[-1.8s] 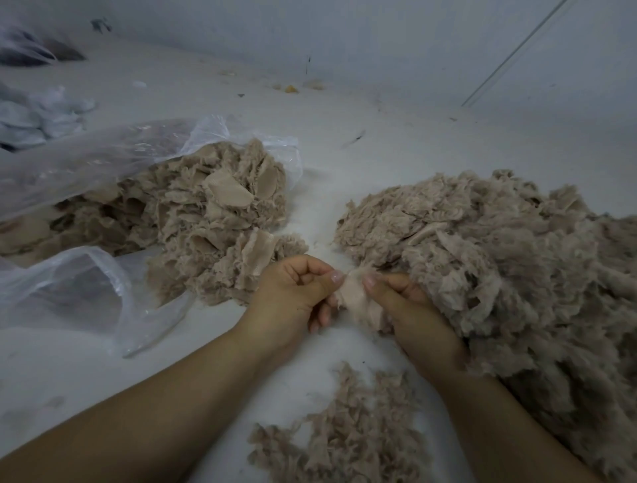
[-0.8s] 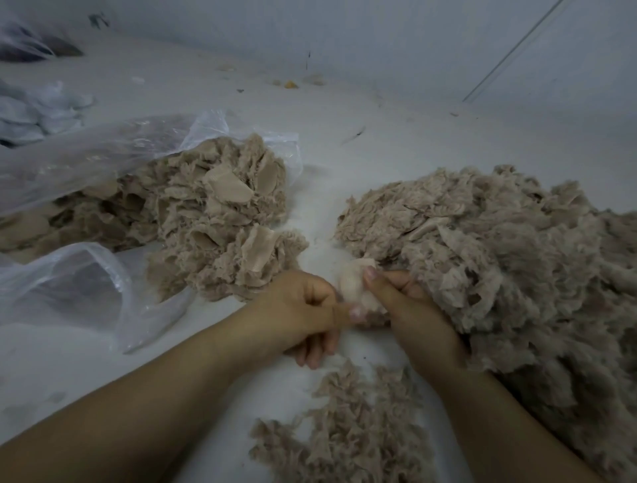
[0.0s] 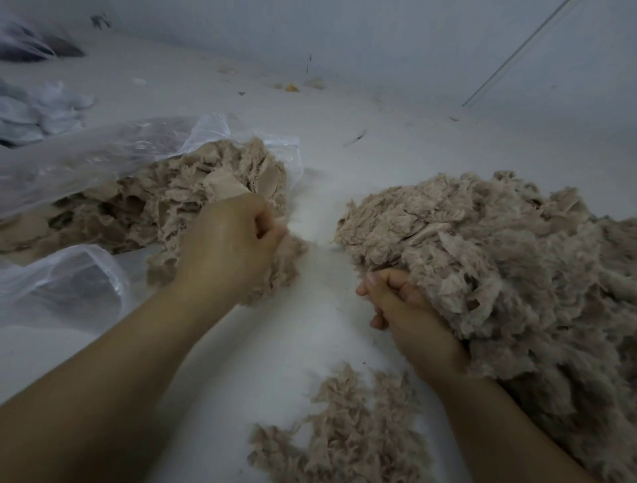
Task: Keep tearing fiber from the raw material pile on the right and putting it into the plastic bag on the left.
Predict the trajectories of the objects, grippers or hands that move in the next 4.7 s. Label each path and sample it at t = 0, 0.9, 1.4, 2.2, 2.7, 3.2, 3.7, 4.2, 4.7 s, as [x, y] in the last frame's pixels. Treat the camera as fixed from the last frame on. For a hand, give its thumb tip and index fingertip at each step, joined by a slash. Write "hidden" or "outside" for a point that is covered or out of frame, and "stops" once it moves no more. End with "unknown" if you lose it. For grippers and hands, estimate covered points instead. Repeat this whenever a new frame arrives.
beige fiber piece: [325, 272] [265, 236] stops
beige fiber piece: hidden hidden [363, 291] [378, 296] [354, 300] [353, 302] [350, 300] [361, 305] [340, 276]
left hand: [278, 224]/[263, 237] [358, 264]/[372, 268] [368, 266]/[362, 279] [351, 278]/[358, 291] [350, 282]/[337, 258] [352, 286]/[354, 280] [368, 283]/[364, 268] [362, 304]/[352, 298] [333, 249]/[328, 245]
right hand: [369, 275]/[360, 291] [366, 265]/[371, 227] [381, 252]/[345, 289] [384, 259]/[353, 290] [355, 293]/[355, 264] [357, 291]/[360, 258] [355, 292]/[347, 285] [369, 269]/[355, 285] [351, 293]/[363, 286]

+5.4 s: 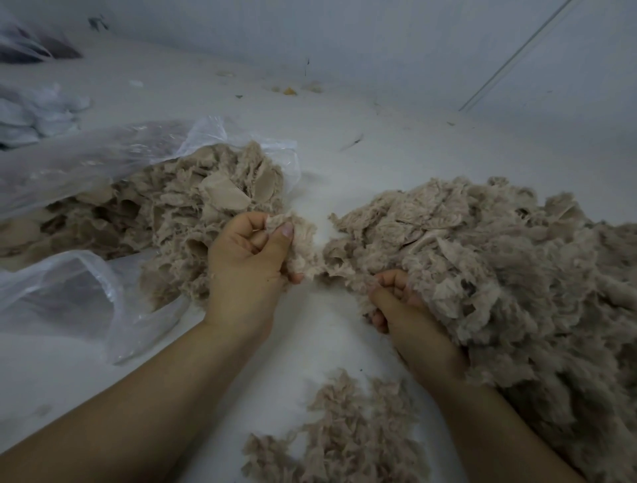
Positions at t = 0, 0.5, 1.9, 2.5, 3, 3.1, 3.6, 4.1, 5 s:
beige fiber piece: [297, 244] [336, 278] [347, 294] [296, 278] [257, 265] stops
beige fiber piece: hidden hidden hidden [339, 293] [348, 283] [348, 290] [356, 299] [355, 308] [346, 294]
left hand: [283, 224]/[281, 230] [327, 246]/[329, 248] [337, 262]/[334, 282] [259, 251]/[251, 257] [333, 274]/[327, 284] [338, 273]/[333, 283] [350, 313]/[348, 287] [338, 258]/[340, 276] [337, 269]/[339, 290]
right hand: [371, 283]/[370, 297] [364, 273]/[365, 288] [361, 286]/[359, 292] [362, 286]/[351, 283] [365, 274]/[364, 287] [362, 279]/[358, 279] [358, 281]/[351, 281] [355, 293]/[355, 298] [365, 278]/[362, 293]

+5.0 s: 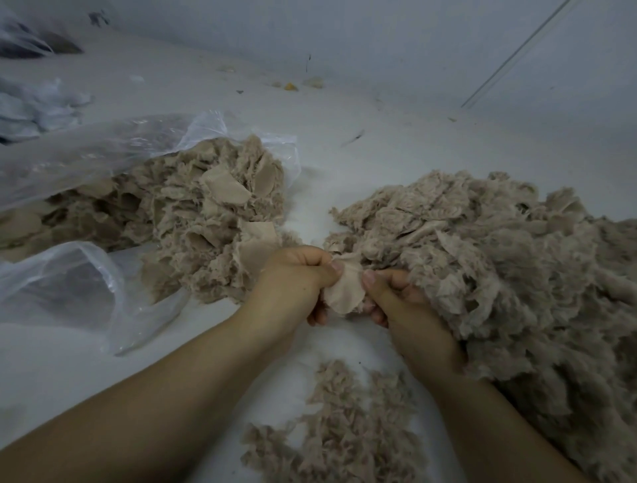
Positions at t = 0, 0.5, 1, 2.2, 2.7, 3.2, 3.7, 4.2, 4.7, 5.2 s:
beige fiber piece: [345, 288] [331, 268] [307, 243] [274, 247] stops
beige fiber piece: hidden hidden [338, 255] [355, 271] [364, 284] [357, 271] [363, 264] [366, 262] [375, 265] [370, 286]
left hand: [337, 263]/[338, 283] [329, 240]/[327, 263] [301, 226]/[292, 237] [346, 257]/[351, 270] [365, 280]/[376, 277] [336, 271]/[345, 273] [337, 248]/[351, 251] [336, 228]/[343, 226] [373, 281]/[368, 285] [356, 242]/[360, 247]
right hand: [365, 272]/[361, 287] [345, 314]/[332, 301] [355, 287]/[357, 295] [358, 282]/[350, 267] [376, 262]/[350, 265] [371, 284]/[360, 267] [375, 266]/[379, 301] [386, 260]/[370, 278] [395, 257]/[385, 295] [377, 267]/[356, 263]

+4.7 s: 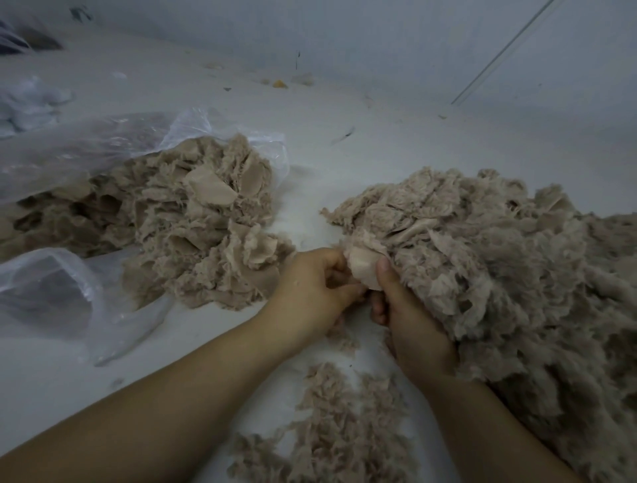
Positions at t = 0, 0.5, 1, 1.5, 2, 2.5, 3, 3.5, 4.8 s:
beige fiber piece: [364, 266] [359, 288] [353, 270] [290, 251] [229, 233] stops
beige fiber piece: hidden hidden hidden [337, 276] [347, 271] [347, 280] [365, 278] [349, 298] [341, 298]
left hand: [363, 282]/[358, 286] [345, 242]/[349, 247] [328, 244]/[332, 263] [250, 245]/[252, 243] [318, 276]/[336, 268] [306, 278]/[330, 272] [354, 262]/[348, 265] [338, 292]/[345, 292] [348, 272]/[337, 277]
right hand: [385, 257]/[375, 296] [367, 268]/[345, 264] [379, 254]/[356, 276] [375, 260]/[346, 260] [365, 265]/[349, 259] [356, 273]/[352, 270] [349, 281]/[355, 278] [367, 267]/[361, 279] [343, 286]/[337, 295]

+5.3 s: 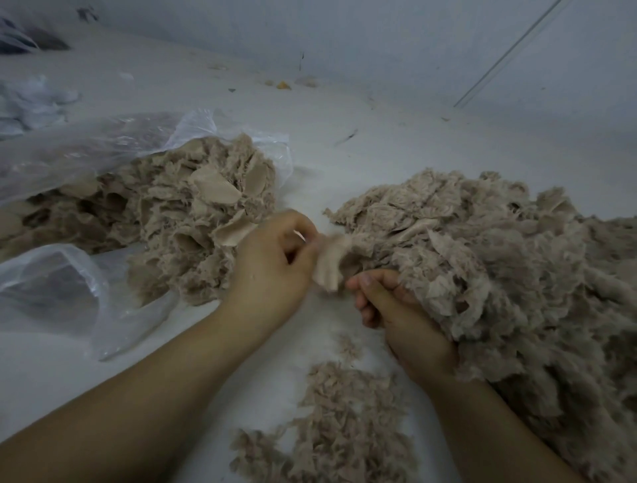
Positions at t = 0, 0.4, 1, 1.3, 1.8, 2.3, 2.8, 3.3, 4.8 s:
beige fiber piece: [333, 261] [300, 252] [252, 239] [252, 239] [252, 239] [252, 239] hidden hidden hidden
beige fiber piece: hidden [337, 265] [350, 286] [350, 290] [356, 278] [348, 270] [328, 248] [255, 235] [255, 235]
left hand: [319, 237]/[313, 245] [288, 256]/[293, 247] [340, 261]/[346, 273] [333, 248]/[336, 265] [335, 290]/[337, 303] [341, 258]/[334, 275] [320, 234]/[311, 247] [324, 238]/[324, 229] [351, 275]/[353, 271]
right hand: [362, 274]/[348, 287] [365, 271]/[346, 277] [356, 276]/[347, 274] [358, 270]/[346, 285] [372, 265]/[363, 287] [355, 274]/[349, 276] [349, 290]/[347, 286] [369, 269]/[357, 246] [367, 260]/[357, 234]

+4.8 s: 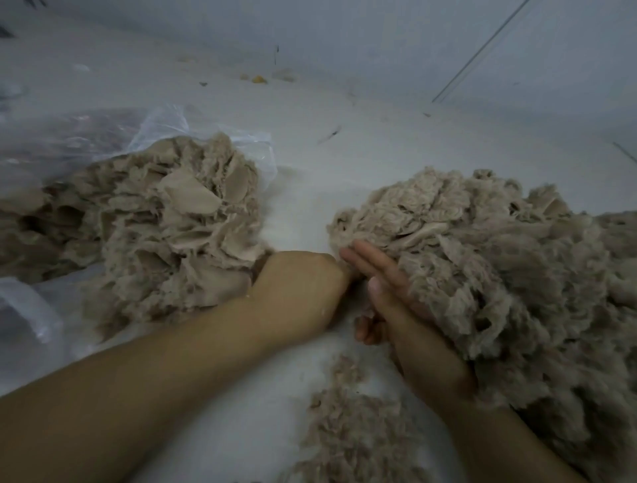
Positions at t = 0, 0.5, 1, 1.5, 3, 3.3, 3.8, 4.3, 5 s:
beige fiber piece: hidden [344, 302] [347, 292] [342, 301] [335, 289] [312, 271] hidden hidden hidden
left hand: [349, 288]/[350, 282] [326, 279]/[316, 313] [348, 286]/[340, 293] [312, 255]/[305, 280] [325, 260]/[320, 295] [302, 241]/[299, 260] [278, 282]/[283, 278] [279, 249]/[281, 249] [344, 262]/[341, 268]
right hand: [370, 274]/[356, 243] [375, 254]/[343, 261] [352, 280]/[352, 288] [347, 284]/[359, 291] [340, 297]/[341, 319] [342, 302]/[344, 317] [364, 274]/[347, 261] [376, 264]/[364, 243] [375, 269]/[363, 231]

